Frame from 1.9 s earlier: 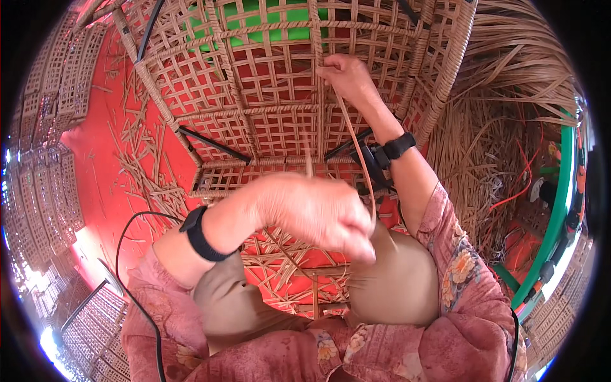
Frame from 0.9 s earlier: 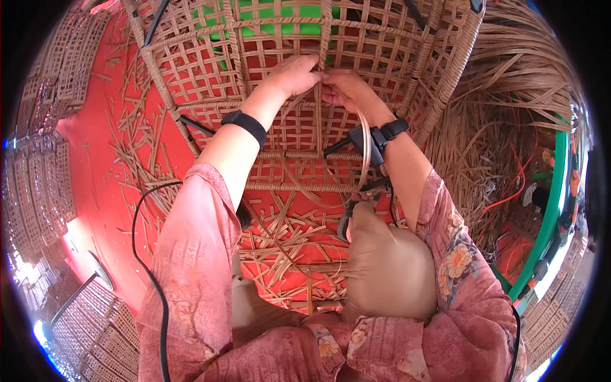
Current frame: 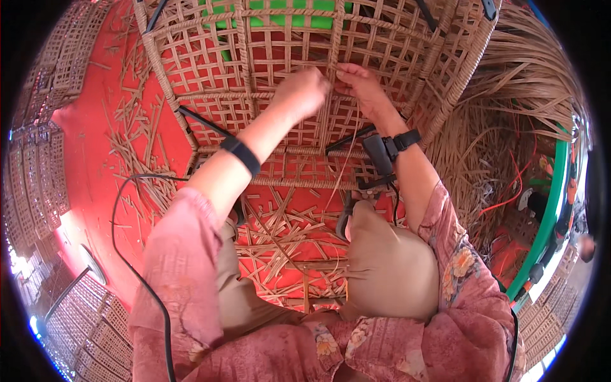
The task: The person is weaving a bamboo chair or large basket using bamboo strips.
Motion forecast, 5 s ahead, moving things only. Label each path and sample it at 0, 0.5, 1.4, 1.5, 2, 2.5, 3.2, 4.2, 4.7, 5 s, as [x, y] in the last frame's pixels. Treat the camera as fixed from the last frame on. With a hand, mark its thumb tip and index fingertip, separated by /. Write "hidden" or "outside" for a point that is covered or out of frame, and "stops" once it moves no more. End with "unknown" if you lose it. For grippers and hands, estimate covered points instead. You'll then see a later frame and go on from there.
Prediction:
long thin bamboo strip: [349, 153] [333, 167] [355, 155] [356, 155] [362, 174] [360, 139] [341, 133] [360, 162] [333, 216] [336, 203]
left hand: [333, 93]/[320, 96] [331, 69]/[338, 70] [339, 90]/[330, 93] [320, 68]/[317, 67] [315, 76]/[328, 71] [314, 77]/[324, 63] [325, 206]/[318, 206] [337, 77]/[325, 73] [332, 79]/[326, 73] [324, 89]/[318, 80]
right hand: [338, 70]/[333, 66] [332, 75]/[324, 75] [333, 70]/[330, 76] [333, 73]/[330, 75] [328, 76]/[326, 78] [331, 84]/[328, 86] [323, 84]/[339, 91] [345, 85]/[340, 81] [332, 87]/[334, 64] [332, 82]/[336, 61]

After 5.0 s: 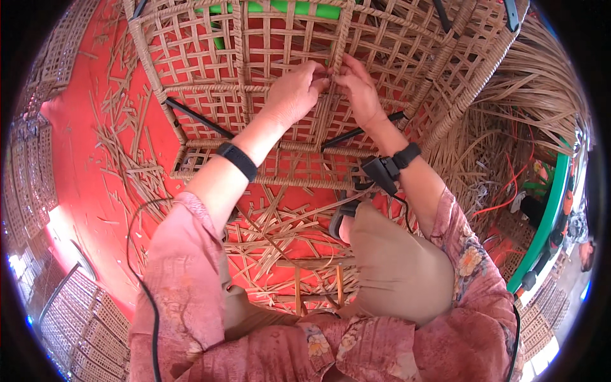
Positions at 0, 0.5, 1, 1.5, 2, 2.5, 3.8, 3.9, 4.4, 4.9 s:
long thin bamboo strip: [334, 204] [353, 156] [363, 159] [322, 221] [334, 200] [328, 139] [332, 210] [332, 210] [336, 204] [336, 203]
left hand: [327, 84]/[320, 73] [300, 297]/[301, 293] [334, 86]/[325, 75] [334, 88]/[329, 84] [318, 81]/[317, 73] [312, 190]/[306, 182] [346, 86]/[332, 84] stops
right hand: [336, 77]/[340, 54] [330, 83]/[338, 71] [342, 85]/[335, 67] [346, 82]/[341, 74] [334, 89]/[325, 59] [324, 90]/[336, 77] [353, 90]/[350, 83] [353, 86]/[351, 81] [341, 98]/[344, 91] [329, 100]/[337, 89]

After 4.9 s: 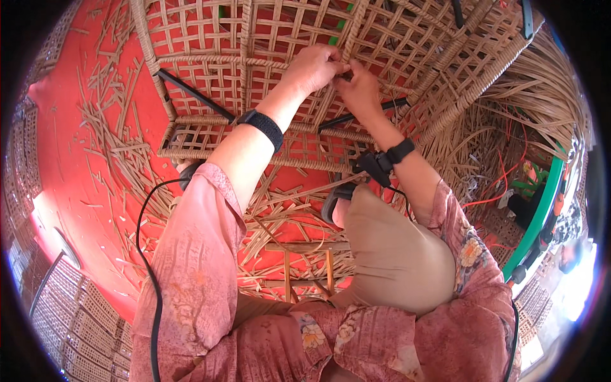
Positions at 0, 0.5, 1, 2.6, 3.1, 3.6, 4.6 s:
long thin bamboo strip: [334, 185] [339, 181] [341, 177] [334, 180] [329, 162] [326, 162] [323, 155]
left hand: [347, 66]/[336, 65] [330, 73]/[333, 61] [332, 71]/[319, 67] [342, 128]/[335, 129] [345, 72]/[335, 62] [343, 74]/[333, 65] [326, 72]/[332, 66]
right hand: [333, 79]/[341, 69] [337, 77]/[341, 56] [347, 63]/[339, 55] [345, 75]/[344, 74] [345, 69]/[342, 71] [349, 74]/[348, 70] [341, 82]/[341, 77]

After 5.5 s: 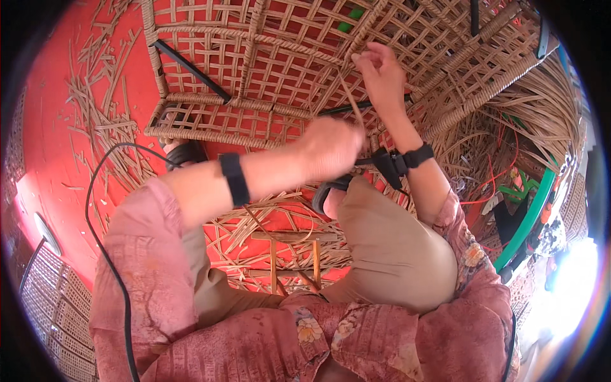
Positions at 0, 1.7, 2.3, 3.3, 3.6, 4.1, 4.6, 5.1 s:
long thin bamboo strip: [351, 100] [355, 132] [363, 131] [334, 120] [355, 133] [346, 154] [328, 155] [341, 128]
left hand: [353, 152]/[348, 147] [333, 76]/[331, 69] [365, 164]/[340, 170] [331, 91]/[324, 84] [354, 165]/[331, 168] [335, 85]/[329, 78] [326, 89]/[331, 75] [327, 122]/[318, 114]
right hand: [355, 59]/[363, 53] [341, 79]/[336, 87] [338, 76]/[338, 82] [336, 80]/[335, 89] [336, 83]/[339, 91] [346, 83]/[344, 81] [341, 86]/[340, 80] [325, 87]/[330, 90]

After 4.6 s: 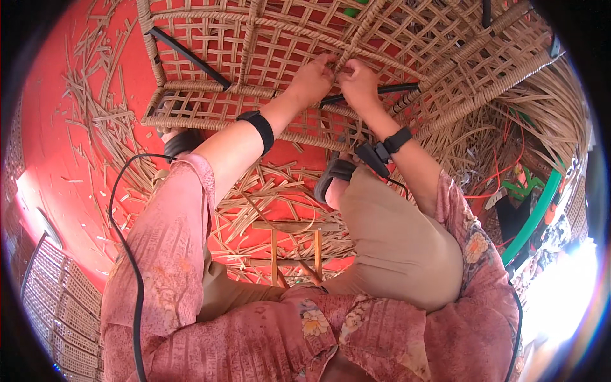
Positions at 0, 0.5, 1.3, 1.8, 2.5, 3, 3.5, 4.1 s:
woven lattice basket: [304, 31] [304, 31] [304, 31] [304, 31] [304, 31] [304, 31] [304, 31] outside
long thin bamboo strip: [329, 143] [343, 115] [325, 129] [324, 126] [324, 124] [324, 131] [332, 111] hidden
left hand: [328, 76]/[333, 61] [328, 110]/[320, 101] [329, 76]/[328, 64] [334, 76]/[334, 62] [338, 78]/[334, 68] [330, 80]/[338, 70] [320, 100]/[319, 96] [266, 135]/[280, 116]
right hand: [344, 72]/[343, 67] [327, 73]/[332, 76] [339, 77]/[333, 79] [339, 77]/[337, 83] [343, 84]/[340, 87] [336, 76]/[335, 85] [341, 118]/[339, 114] [343, 154]/[329, 130]

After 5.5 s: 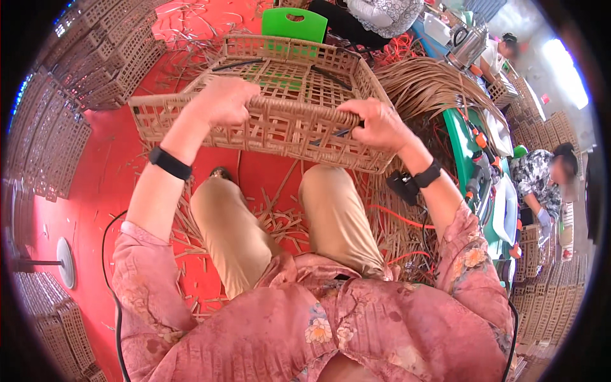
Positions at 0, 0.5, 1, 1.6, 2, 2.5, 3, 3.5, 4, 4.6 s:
woven lattice basket: [284, 100] [277, 130] [262, 153] stops
long thin bamboo strip: hidden hidden [251, 195] [285, 189] [269, 178] [276, 200] [266, 200] [265, 207] [262, 203] [261, 212]
left hand: [239, 108]/[245, 100] [209, 158]/[222, 145] [222, 210]/[229, 199] [299, 168]/[295, 173] [273, 163]/[268, 165] [287, 181]/[281, 185] [278, 188]/[281, 190] [272, 189]/[274, 192] [284, 194]/[276, 199] [275, 189]/[272, 191]
right hand: [355, 127]/[342, 109] [338, 179]/[321, 160] [327, 226]/[310, 211] [278, 175]/[279, 184] [285, 189]/[288, 195] [287, 192]/[287, 195] [283, 198]/[288, 195] [273, 184]/[272, 188] [275, 181]/[271, 187] [277, 196]/[276, 190]

